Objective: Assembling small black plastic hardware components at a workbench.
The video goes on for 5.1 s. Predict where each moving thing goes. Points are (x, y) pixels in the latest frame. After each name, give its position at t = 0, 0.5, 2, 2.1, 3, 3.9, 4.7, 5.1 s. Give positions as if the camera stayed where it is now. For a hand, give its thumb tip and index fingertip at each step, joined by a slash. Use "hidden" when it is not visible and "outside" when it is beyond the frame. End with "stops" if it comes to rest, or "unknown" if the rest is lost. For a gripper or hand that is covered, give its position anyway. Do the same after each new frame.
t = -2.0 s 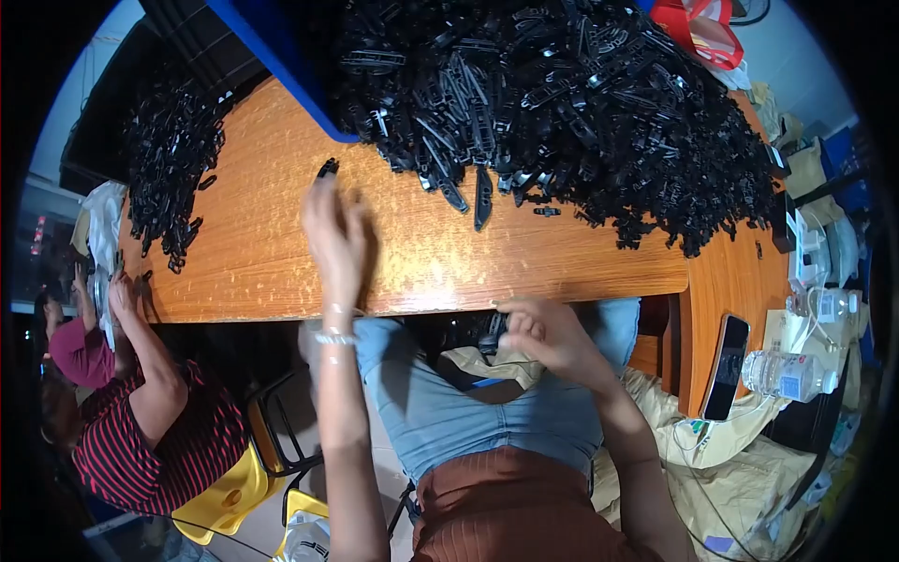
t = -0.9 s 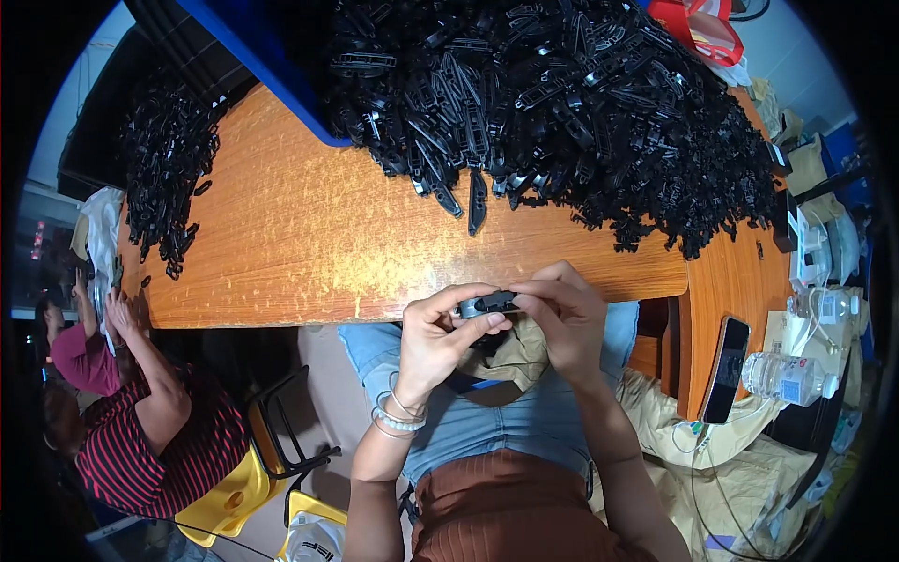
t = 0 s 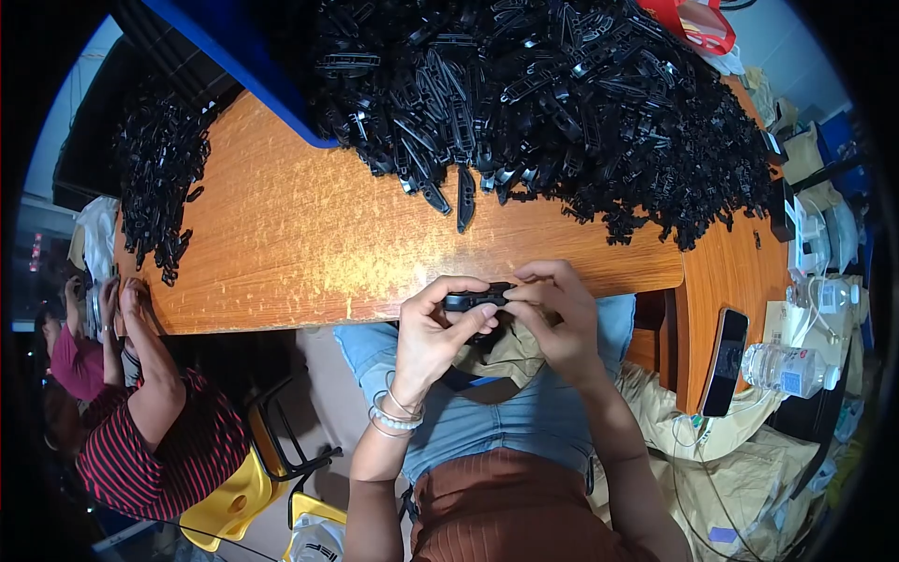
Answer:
black oblong plastic housing: (475, 299) (480, 305) (490, 286) (491, 286) hidden hidden hidden hidden
black oblong plastic housing: hidden hidden hidden hidden (411, 208) (507, 302) (504, 315) hidden
black oblong plastic housing: (465, 198) (465, 198) (465, 198) (465, 198) (465, 198) (465, 198) (465, 198) (425, 206)
left hand: (488, 312)/(483, 287) (494, 315)/(493, 295) (496, 297)/(497, 269) (497, 299)/(499, 272) (431, 202)/(410, 209) (503, 309)/(507, 285) (505, 320)/(512, 301) (436, 211)/(419, 191)
right hand: (517, 305)/(518, 296) (525, 300)/(523, 290) (530, 280)/(524, 272) (529, 283)/(524, 276) (552, 269)/(550, 262) (529, 300)/(528, 290) (526, 330)/(519, 301) (585, 225)/(588, 217)

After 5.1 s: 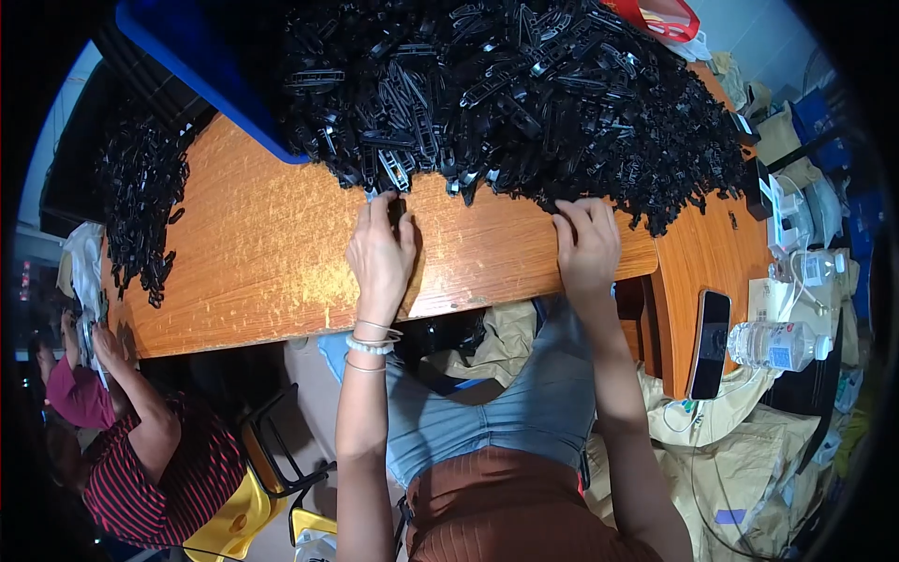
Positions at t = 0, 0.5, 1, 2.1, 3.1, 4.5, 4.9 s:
black oblong plastic housing: (396, 212) (394, 217) (444, 259) (468, 292) (472, 301) (471, 377) hidden
small black plastic clip: hidden (518, 232) (510, 233) (489, 286) hidden hidden hidden
left hand: (408, 217)/(391, 199) (404, 232)/(391, 232) (432, 270)/(427, 267) (471, 304)/(439, 276) (477, 311)/(465, 294) (321, 399)/(322, 392) (376, 426)/(364, 412)
right hand: (554, 220)/(556, 212) (525, 242)/(532, 234) (521, 244)/(520, 231) (504, 283)/(496, 279) (499, 310)/(490, 287) (491, 360)/(488, 356) (488, 328)/(482, 322)

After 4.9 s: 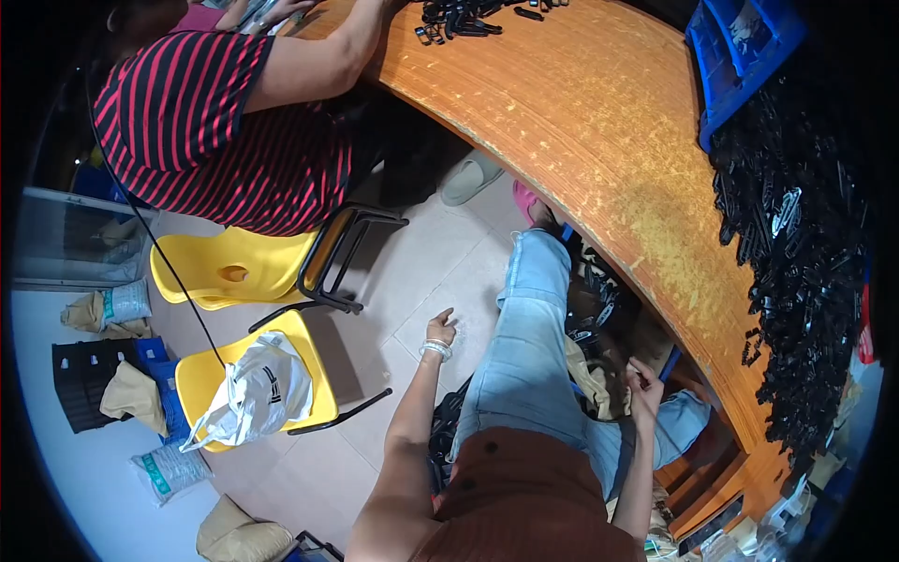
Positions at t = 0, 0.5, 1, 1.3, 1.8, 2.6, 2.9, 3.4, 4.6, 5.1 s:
heap of black plastic housings: (787, 211) (787, 211) (787, 211) (787, 211) (776, 193) (763, 220) (758, 219) (760, 238) (758, 246) (745, 242)
left hand: (453, 326)/(456, 306) (477, 281)/(481, 267) (750, 292)/(780, 253) (788, 358)/(821, 327) (722, 417)/(751, 414) (732, 413)/(748, 419) (733, 415)/(748, 421) (733, 417)/(753, 424) (709, 408)/(732, 407) (699, 398)/(719, 397)
right hand: (633, 371)/(633, 362) (630, 377)/(630, 370) (741, 386)/(748, 382) (808, 350)/(822, 347) (848, 253)/(856, 263) (844, 229)/(835, 259) (839, 230)/(832, 264) (822, 222)/(808, 255) (743, 415)/(768, 405) (709, 407)/(738, 400)

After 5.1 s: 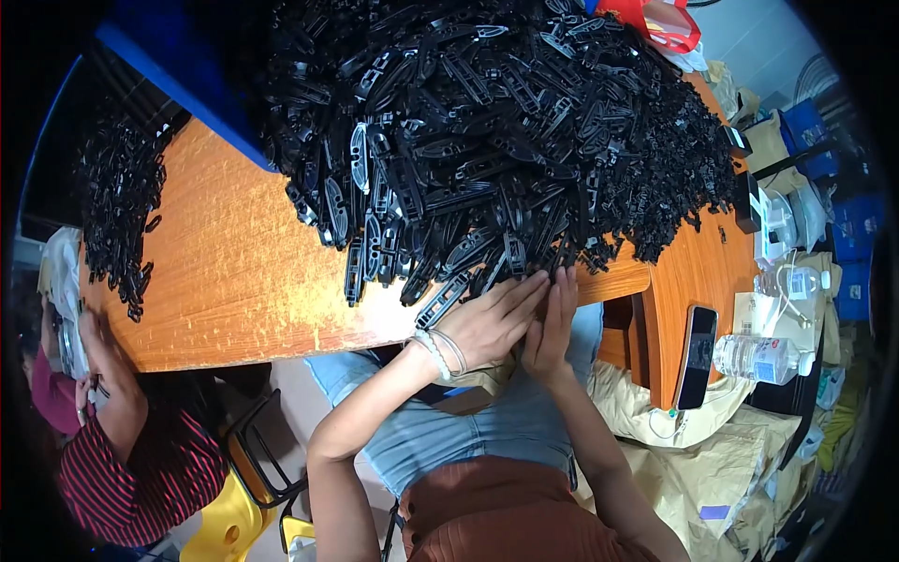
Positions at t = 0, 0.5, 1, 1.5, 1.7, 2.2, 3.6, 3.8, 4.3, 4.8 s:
black oblong plastic housing: (442, 301) (413, 285) (405, 313) (419, 352) (447, 353) (475, 369) hidden hidden hidden hidden
small black plastic clip: hidden hidden (447, 305) (476, 337) (471, 344) (486, 366) hidden hidden hidden hidden
black oblong plastic housing: hidden hidden hidden hidden hidden hidden (492, 268) (488, 276) (500, 345) (497, 357)
small black plastic clip: hidden hidden hidden hidden hidden hidden (576, 269) (581, 273) (520, 340) (516, 355)
left hand: (512, 328)/(533, 301) (434, 313)/(428, 291) (418, 334)/(385, 312) (431, 361)/(416, 344) (456, 362)/(444, 343) (488, 387)/(483, 351) (496, 278)/(486, 246) (486, 287)/(487, 265) (501, 355)/(500, 330) (495, 369)/(500, 355)
right hand: (534, 320)/(553, 282) (510, 319)/(508, 307) (460, 321)/(459, 305) (486, 329)/(480, 317) (488, 344)/(477, 333) (499, 365)/(492, 352) (582, 280)/(589, 276) (587, 288)/(593, 281) (539, 345)/(539, 337) (515, 367)/(510, 346)

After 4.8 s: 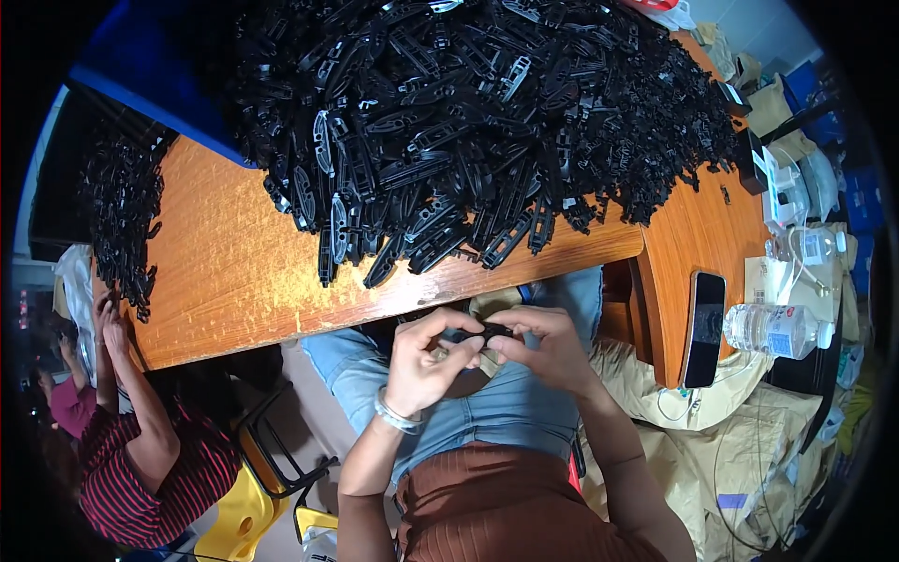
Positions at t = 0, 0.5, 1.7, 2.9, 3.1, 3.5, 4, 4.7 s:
black oblong plastic housing: hidden (490, 228) (476, 303) (483, 319) (483, 326) hidden hidden hidden
small black plastic clip: hidden (574, 224) (578, 219) (503, 313) (503, 320) hidden hidden hidden
black oblong plastic housing: hidden hidden hidden hidden hidden (466, 214) (462, 257) (481, 304)
small black plastic clip: hidden hidden hidden (565, 231) (565, 231) (565, 231) (565, 245) (501, 299)
left hand: (473, 346)/(477, 331) (496, 265)/(503, 235) (483, 317)/(468, 293) (482, 331)/(483, 313) (481, 340)/(484, 323) (490, 245)/(479, 223) (473, 262)/(461, 231) (489, 318)/(486, 291)
right hand: (495, 344)/(488, 321) (573, 227)/(578, 217) (591, 229)/(590, 220) (510, 327)/(508, 300) (503, 338)/(496, 313) (544, 282)/(539, 265) (576, 243)/(570, 228) (517, 302)/(513, 288)

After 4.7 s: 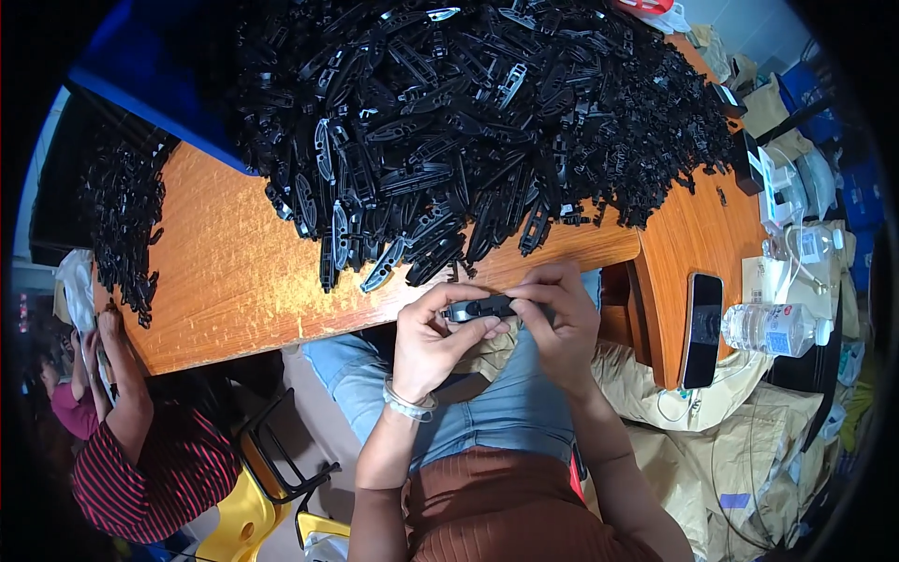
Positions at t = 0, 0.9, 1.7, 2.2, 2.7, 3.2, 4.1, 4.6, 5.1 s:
black oblong plastic housing: hidden (482, 211) (466, 238) (472, 260) (496, 292) (498, 312) hidden hidden hidden
small black plastic clip: hidden hidden hidden hidden (585, 228) (516, 301) hidden hidden hidden
black oblong plastic housing: hidden hidden hidden hidden (429, 262) (429, 262) (435, 256) (439, 309) (435, 324)
small black plastic clip: hidden hidden hidden hidden (466, 266) (466, 266) (469, 264) (462, 306) (457, 315)
left hand: (487, 322)/(484, 295) (491, 243)/(478, 213) (462, 262)/(460, 242) (443, 273)/(453, 255) (489, 308)/(488, 282) (495, 329)/(496, 303) (426, 273)/(412, 260) (451, 327)/(425, 271) (443, 334)/(440, 315)
right hand: (515, 306)/(510, 292) (572, 231)/(575, 223) (569, 216)/(573, 215) (583, 210)/(585, 209) (587, 242)/(586, 225) (532, 311)/(531, 300) (473, 270)/(474, 254) (483, 304)/(483, 295) (469, 327)/(471, 305)

